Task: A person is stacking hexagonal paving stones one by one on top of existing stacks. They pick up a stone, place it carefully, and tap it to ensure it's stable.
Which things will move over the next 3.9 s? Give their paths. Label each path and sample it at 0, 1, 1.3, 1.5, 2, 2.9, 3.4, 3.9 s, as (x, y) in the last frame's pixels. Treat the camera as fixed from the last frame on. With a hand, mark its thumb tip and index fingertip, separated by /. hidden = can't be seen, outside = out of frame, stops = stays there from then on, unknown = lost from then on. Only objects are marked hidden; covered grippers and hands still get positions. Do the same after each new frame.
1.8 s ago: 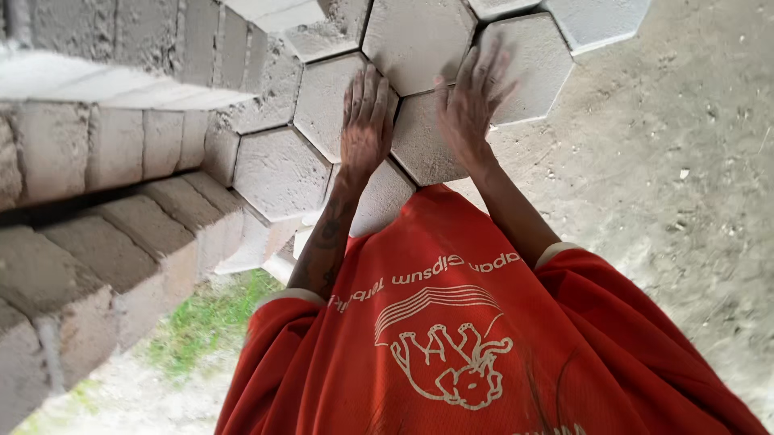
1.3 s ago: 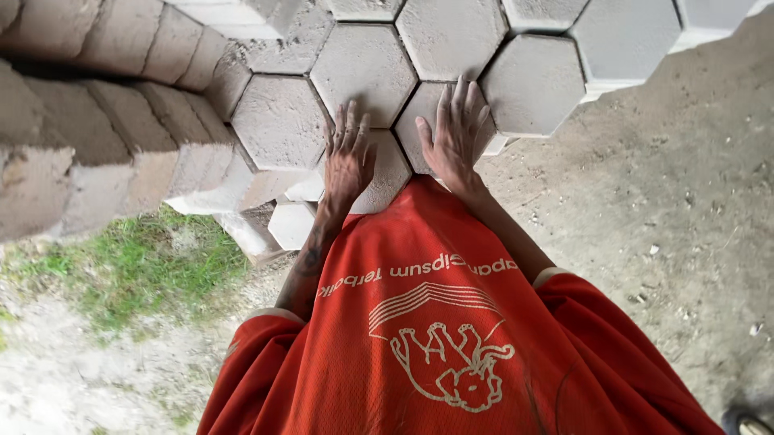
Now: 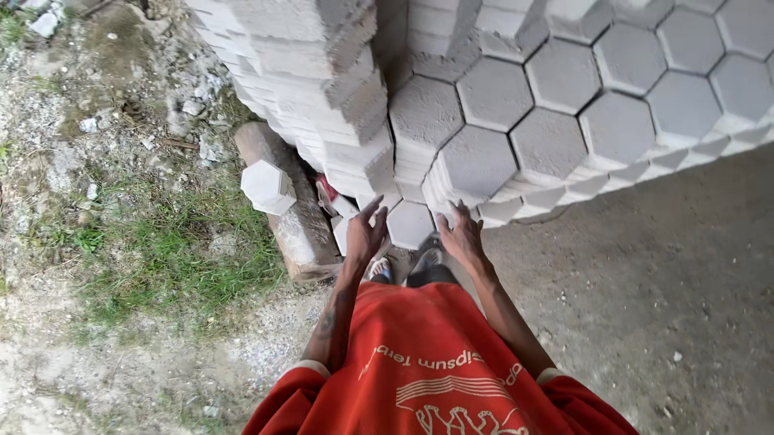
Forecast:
rough grey hexagonal paving stone: hidden outside outside outside outside (356, 119) (401, 260) (406, 229)
left hand: (387, 211)/(385, 196) outside outside outside outside (289, 123)/(269, 91) (384, 246)/(372, 240) (395, 222)/(382, 215)
right hand: (439, 215)/(447, 202) outside outside outside outside (380, 126)/(412, 106) (418, 250)/(434, 253) (421, 226)/(429, 224)

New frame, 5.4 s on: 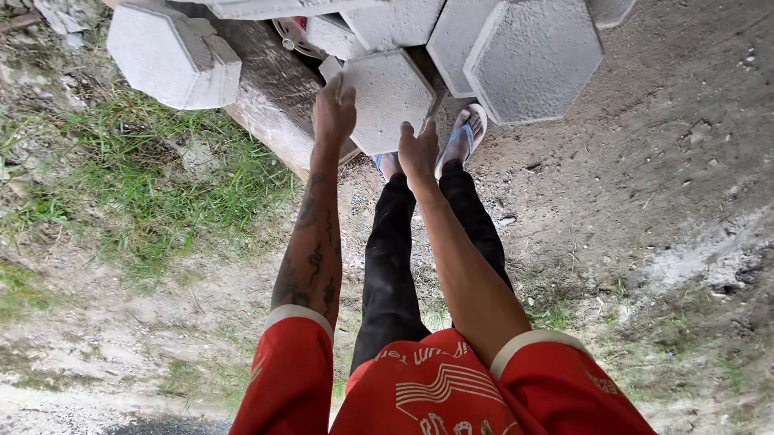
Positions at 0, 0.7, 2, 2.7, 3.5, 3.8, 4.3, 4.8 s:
rough grey hexagonal paving stone: (533, 58) (533, 58) (469, 11) outside outside stops
pale hexagonal paving stone: (382, 101) (401, 93) (394, 102) stops
left hand: (353, 88)/(339, 71) (372, 74)/(362, 56) outside (440, 35)/(421, 25) (437, 363)/(423, 310) unknown
right hand: (408, 124)/(426, 114) (437, 111)/(449, 113) (535, 9)/outside (524, 21)/(536, 16) (588, 320)/(575, 230) unknown

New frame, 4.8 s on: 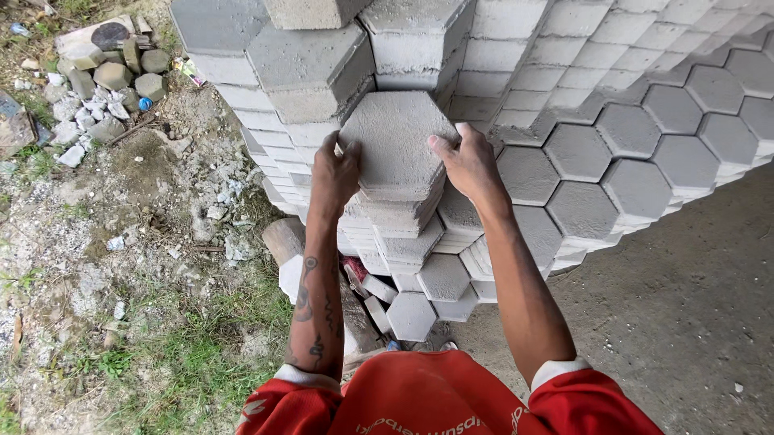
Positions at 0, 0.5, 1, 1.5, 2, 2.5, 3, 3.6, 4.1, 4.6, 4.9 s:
grey hexagonal paving stone: (398, 138) (400, 134) (479, 250) (472, 325) (452, 282) (455, 281) (452, 267) stops
grey hexagonal paving stone: hidden hidden hidden hidden hidden hidden hidden hidden (396, 159) (395, 161) (409, 182)
left hand: (355, 144)/(343, 134) (361, 149)/(343, 136) (443, 272)/(424, 246) (449, 325)/(441, 318) (431, 282)/(428, 276) (445, 308)/(447, 286) (442, 287)/(445, 270) (436, 326)/(418, 314) (375, 255)/(371, 246) (357, 160)/(343, 153) (373, 183)/(362, 177)
right hand: (431, 138)/(449, 129) (440, 143)/(458, 130) (536, 263)/(547, 243) (492, 315)/(502, 316) (469, 282)/(477, 278) (455, 310)/(455, 288) (461, 294)/(455, 275) (468, 326)/(470, 314) (455, 240)/(454, 231) (430, 166)/(443, 159) (444, 176)/(460, 174)

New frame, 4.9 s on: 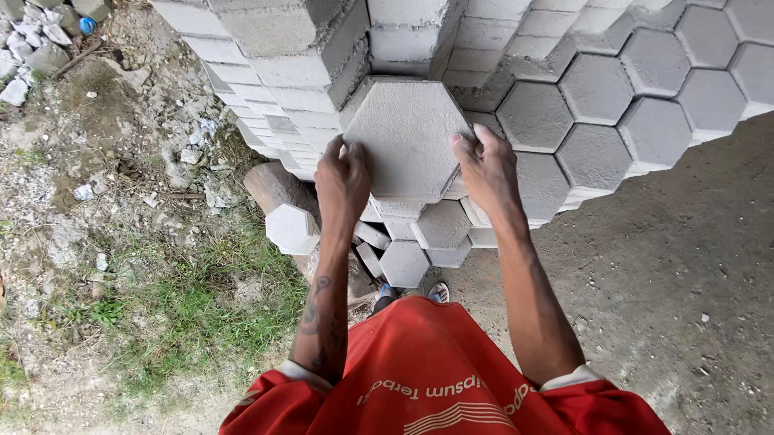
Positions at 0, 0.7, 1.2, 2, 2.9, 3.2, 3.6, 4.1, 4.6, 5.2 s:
grey hexagonal paving stone: (408, 139) (441, 179) (473, 263) (453, 233) (453, 217) stops
grey hexagonal paving stone: hidden hidden hidden hidden hidden hidden hidden (390, 126) (395, 126) (399, 143)
left hand: (364, 145)/(350, 135) (399, 200)/(383, 171) (444, 271)/(434, 254) (440, 245)/(421, 231) (439, 242)/(447, 226) (437, 246)/(446, 227) (425, 252)/(430, 230) (373, 225)/(367, 216) (358, 132)/(335, 123) (362, 141)/(347, 127)
right hand: (454, 135)/(472, 130) (494, 191)/(506, 171) (504, 271)/(510, 260) (470, 246)/(482, 231) (457, 250)/(451, 228) (457, 249)/(450, 229) (462, 250)/(464, 226) (455, 207)/(466, 191) (424, 132)/(445, 116) (439, 137)/(445, 134)

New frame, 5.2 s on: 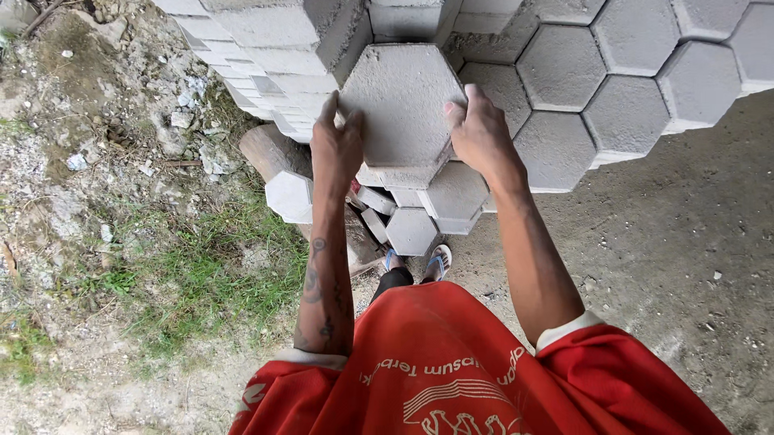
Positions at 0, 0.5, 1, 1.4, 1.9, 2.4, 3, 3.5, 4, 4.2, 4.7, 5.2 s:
grey hexagonal paving stone: (402, 106) (434, 166) (469, 234) (463, 206) (466, 203) (465, 188) (469, 185) (459, 191) stops
grey hexagonal paving stone: hidden hidden hidden hidden hidden hidden hidden (398, 93) (400, 94) (410, 122) (410, 124) (465, 210)
left hand: (357, 111)/(339, 92) (387, 206)/(374, 175) (447, 239)/(435, 226) (453, 207)/(432, 197) (458, 236)/(458, 214) (446, 213)/(457, 197) (451, 218)/(460, 195) (414, 215)/(412, 211) (381, 129)/(381, 137) (387, 152)/(380, 154) (385, 140)/(357, 117) (446, 231)/(421, 208)
right hand: (450, 103)/(458, 97) (507, 185)/(501, 163) (507, 239)/(508, 228) (492, 204)/(494, 199) (466, 238)/(474, 212) (467, 222)/(471, 200) (474, 217)/(476, 196) (463, 190)/(466, 175) (435, 110)/(450, 100) (439, 130)/(454, 122) (444, 132)/(457, 133) (498, 221)/(511, 199)

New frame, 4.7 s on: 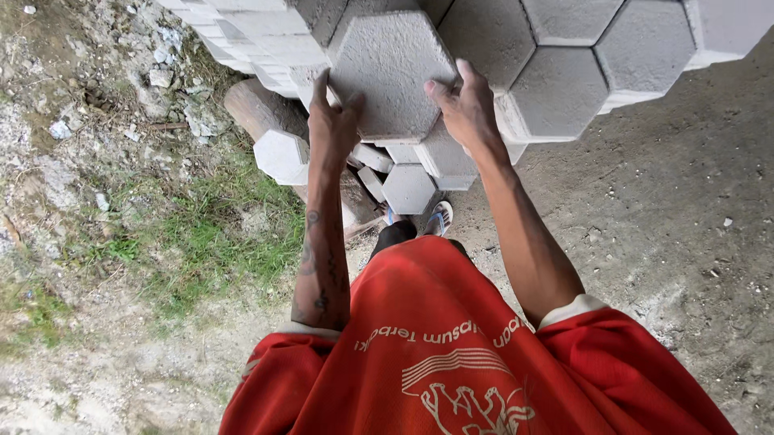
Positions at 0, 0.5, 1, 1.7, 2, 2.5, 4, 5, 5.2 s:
grey hexagonal paving stone: (392, 75) (458, 170) (468, 169) (472, 169) (475, 160) (477, 141) (465, 132) stops
grey hexagonal paving stone: hidden (389, 103) (389, 103) (389, 103) (389, 103) (389, 103) (388, 88) (462, 156) (475, 165)
left hand: (359, 95)/(328, 70) (435, 195)/(407, 171) (447, 186)/(433, 164) (466, 211)/(472, 191) (464, 197)/(476, 182) (468, 190)/(469, 158) (367, 107)/(352, 103) (427, 165)/(413, 149) (450, 170)/(434, 157)
right hand: (426, 82)/(443, 82) (492, 181)/(507, 156) (497, 178)/(508, 163) (478, 207)/(480, 187) (479, 199)/(481, 178) (480, 169)/(478, 141) (420, 91)/(430, 80) (505, 158)/(508, 145) (515, 169)/(518, 159)

